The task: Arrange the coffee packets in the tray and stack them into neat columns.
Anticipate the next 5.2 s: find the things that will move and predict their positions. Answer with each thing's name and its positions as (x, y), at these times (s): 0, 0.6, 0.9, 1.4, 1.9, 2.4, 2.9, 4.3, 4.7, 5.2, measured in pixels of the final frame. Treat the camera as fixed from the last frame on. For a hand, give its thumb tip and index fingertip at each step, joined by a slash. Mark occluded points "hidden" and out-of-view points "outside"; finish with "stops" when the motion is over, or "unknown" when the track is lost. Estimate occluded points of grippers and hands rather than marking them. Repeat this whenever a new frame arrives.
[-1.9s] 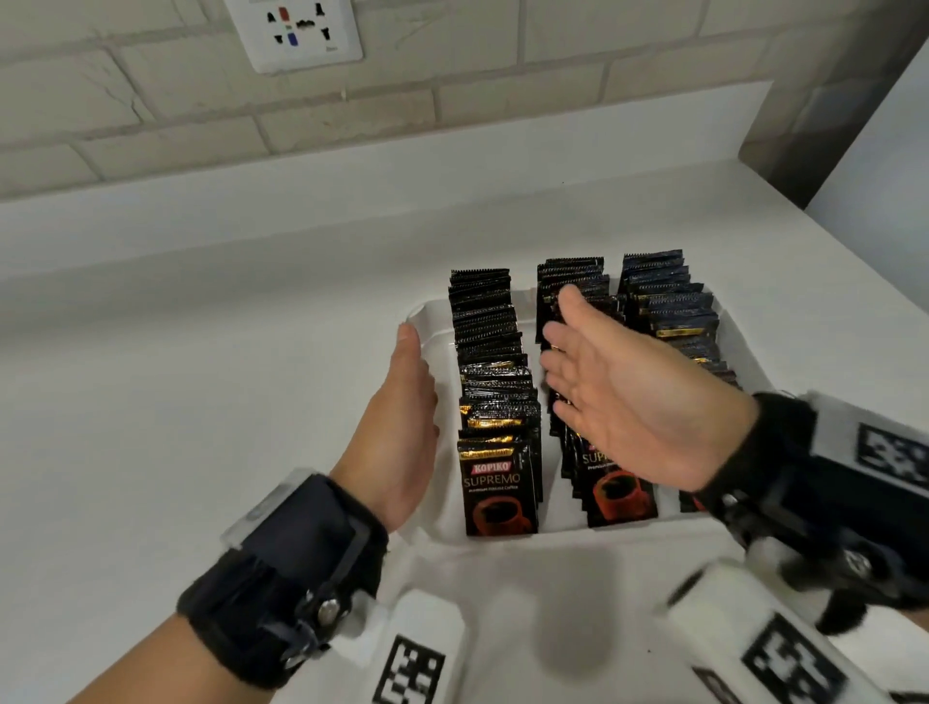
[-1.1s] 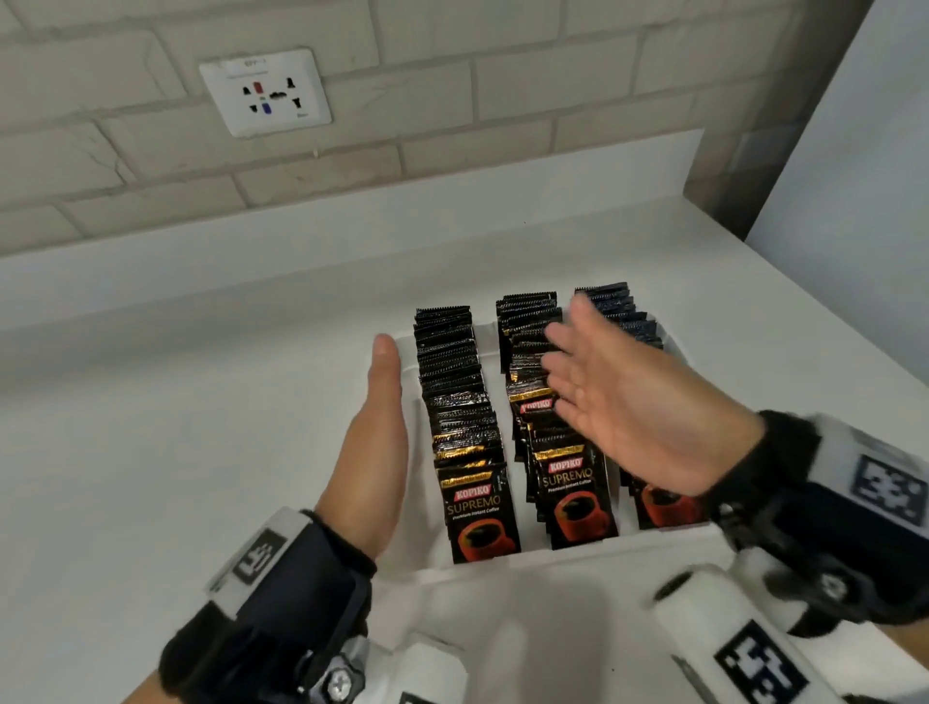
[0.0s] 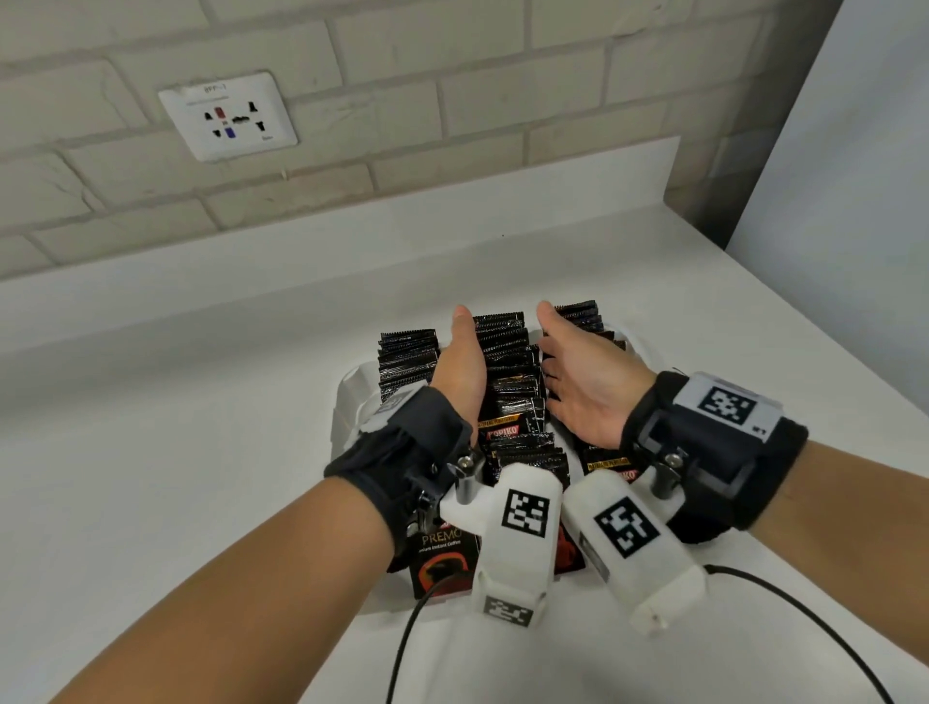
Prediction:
column of black coffee packets: (515, 421) (511, 418) (508, 417) (507, 417) (512, 434) (513, 444) (512, 443) (509, 440) (513, 426) (511, 425)
left hand: (465, 304)/(516, 339) (460, 304)/(530, 339) (458, 303)/(528, 342) (466, 302)/(533, 338) (461, 320)/(521, 350) (470, 339)/(522, 362) (467, 382)/(462, 395) (468, 340)/(478, 349) (475, 331)/(535, 360) (467, 327)/(517, 355)
right hand: (534, 310)/(510, 342) (517, 289)/(511, 325) (518, 287)/(503, 322) (503, 289)/(500, 325) (525, 308)/(509, 340) (534, 342)/(531, 348) (516, 559)/(573, 593) (555, 329)/(551, 349) (509, 295)/(515, 326) (512, 302)/(519, 331)

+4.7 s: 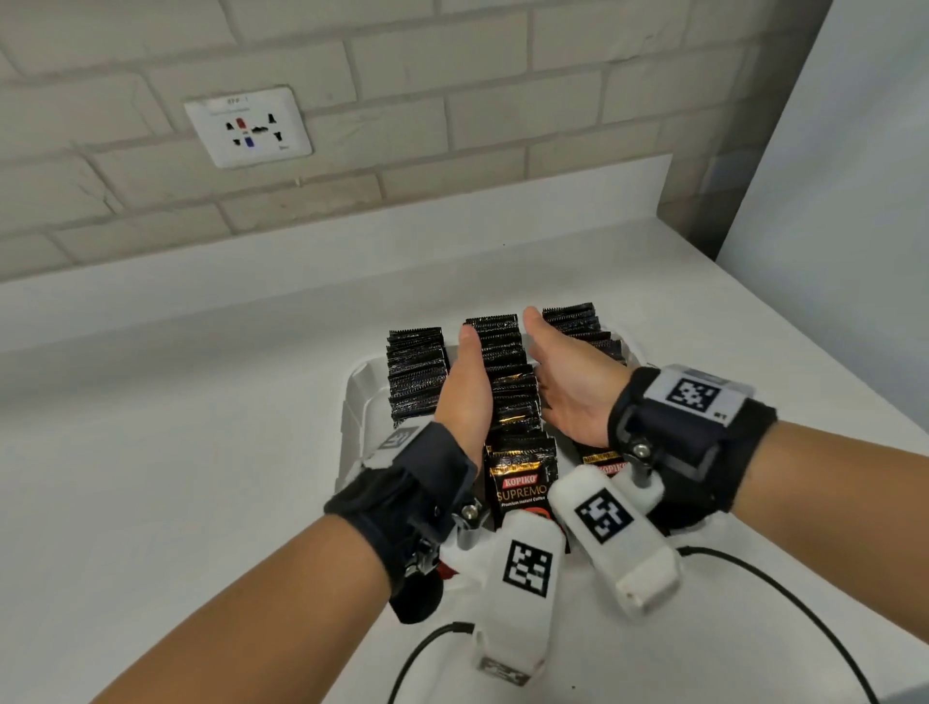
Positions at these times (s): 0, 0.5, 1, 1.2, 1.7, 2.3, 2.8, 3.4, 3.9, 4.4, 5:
column of black coffee packets: (515, 417) (513, 418) (509, 416) (509, 416) (510, 417) (509, 429) (506, 429) (496, 401) stops
column of black coffee packets: (581, 327) (581, 327) (581, 327) (581, 327) (581, 327) (581, 327) (581, 327) (581, 327) (606, 401) (592, 394) (587, 394)
left hand: (481, 327)/(537, 354) (472, 324)/(519, 353) (471, 325)/(526, 349) (470, 324)/(526, 346) (469, 325)/(521, 346) (475, 302)/(491, 341) (463, 486)/(471, 502) (552, 270)/(544, 308) (583, 276)/(570, 321) (552, 289)/(601, 327) (545, 282)/(565, 322)
right hand: (513, 293)/(517, 326) (515, 302)/(520, 332) (505, 275)/(506, 328) (501, 279)/(503, 326) (508, 292)/(510, 325) (521, 324)/(506, 321) (495, 534)/(518, 540) (627, 301)/(613, 315) (604, 302)/(572, 337) (595, 297)/(557, 339) (612, 294)/(576, 329)

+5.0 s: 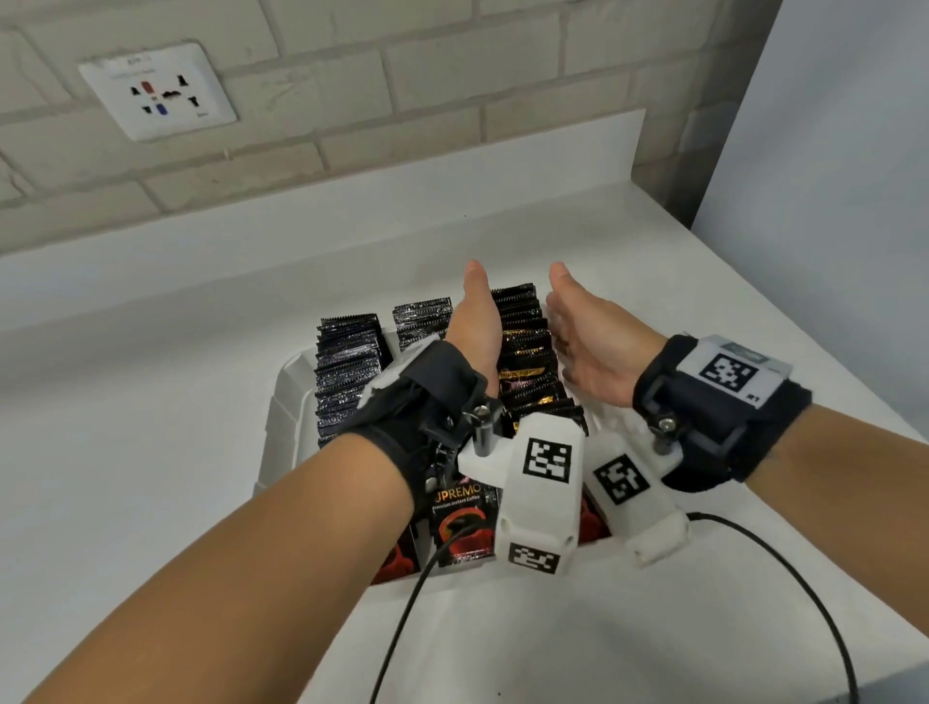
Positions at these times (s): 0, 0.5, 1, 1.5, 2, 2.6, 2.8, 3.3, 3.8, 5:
column of black coffee packets: (531, 380) (536, 413) (533, 401) (541, 405) (547, 406) (546, 402) (544, 398) (535, 398) (533, 401) (516, 408)
left hand: (479, 260)/(510, 302) (483, 314)/(502, 337) (494, 334)/(496, 346) (512, 327)/(565, 358) (497, 324)/(557, 344) (499, 312)/(561, 332) (488, 298)/(541, 327) (487, 305)/(545, 326) (482, 299)/(546, 322) (315, 569)/(312, 508)
right hand: (552, 272)/(520, 310) (556, 463)/(545, 463) (509, 507)/(561, 534) (556, 419)/(535, 427) (554, 310)/(524, 346) (559, 280)/(514, 318) (548, 273)/(498, 321) (534, 271)/(487, 319) (536, 269)/(495, 315) (566, 587)/(527, 508)

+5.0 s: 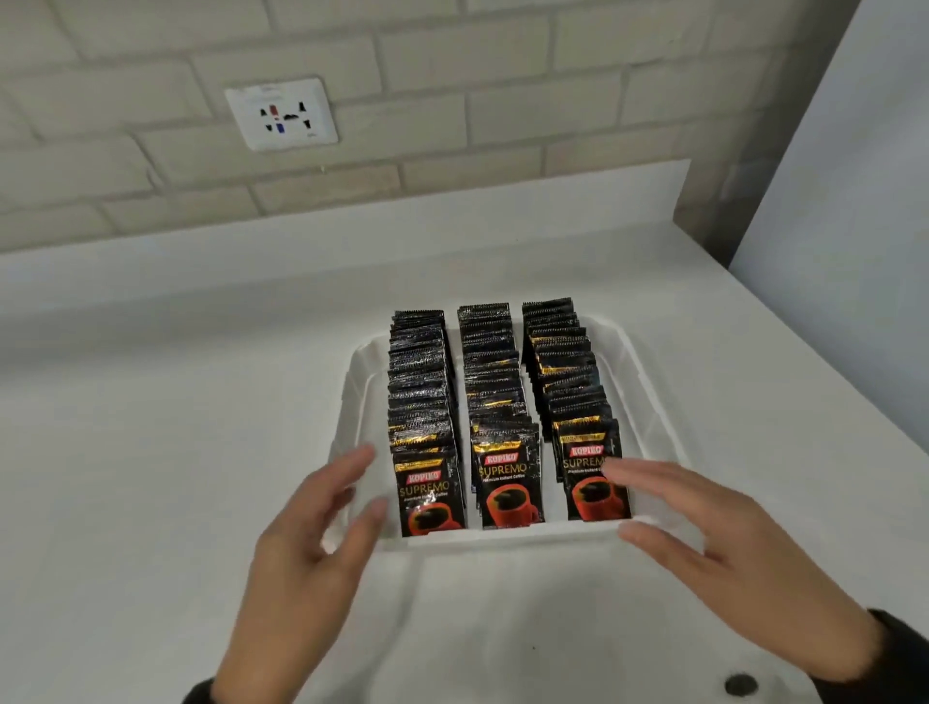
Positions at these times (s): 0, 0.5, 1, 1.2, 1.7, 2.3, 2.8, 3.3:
left hand: (393, 503)/(402, 446) (520, 484)/(509, 443) (520, 475)/(509, 425) (520, 472)/(509, 415) (375, 543)/(377, 494) (336, 555)/(360, 522) (352, 532)/(380, 515) (377, 525)/(389, 508)
right hand: (615, 525)/(580, 469) (541, 448)/(522, 397) (531, 423)/(516, 397) (533, 421)/(515, 395) (652, 543)/(614, 491) (682, 503)/(644, 506) (667, 478)/(657, 506) (672, 449)/(645, 476)

